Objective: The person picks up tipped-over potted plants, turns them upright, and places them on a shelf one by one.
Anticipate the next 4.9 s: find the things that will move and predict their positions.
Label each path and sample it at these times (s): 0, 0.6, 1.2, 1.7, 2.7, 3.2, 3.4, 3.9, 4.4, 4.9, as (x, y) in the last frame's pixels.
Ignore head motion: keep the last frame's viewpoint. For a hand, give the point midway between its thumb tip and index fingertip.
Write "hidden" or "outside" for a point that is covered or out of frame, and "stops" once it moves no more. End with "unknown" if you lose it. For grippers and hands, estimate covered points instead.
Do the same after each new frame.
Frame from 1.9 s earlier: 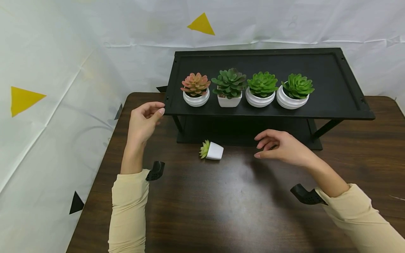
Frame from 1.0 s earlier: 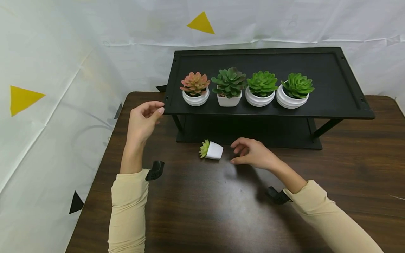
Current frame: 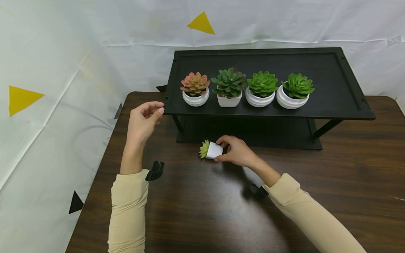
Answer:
yellow-green succulent in square white pot: (211, 150) (211, 149) (209, 148) (208, 149) (209, 155) (214, 156) (216, 156) (219, 157) stops
right hand: (217, 150) (212, 149) (209, 147) (209, 147) (213, 154) (220, 155) (222, 156) (225, 157) stops

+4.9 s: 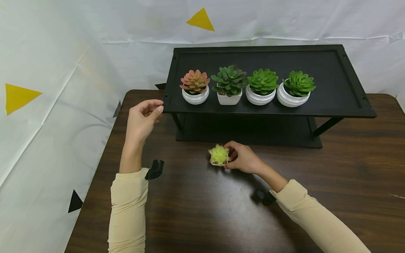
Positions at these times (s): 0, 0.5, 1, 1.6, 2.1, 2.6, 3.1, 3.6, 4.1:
yellow-green succulent in square white pot: (219, 155) (221, 157) (223, 158) (234, 157) (251, 153) (274, 142) (299, 128) (322, 113) (333, 102)
right hand: (225, 157) (226, 157) (229, 158) (240, 157) (256, 154) (277, 144) (301, 132) (326, 117) (336, 105)

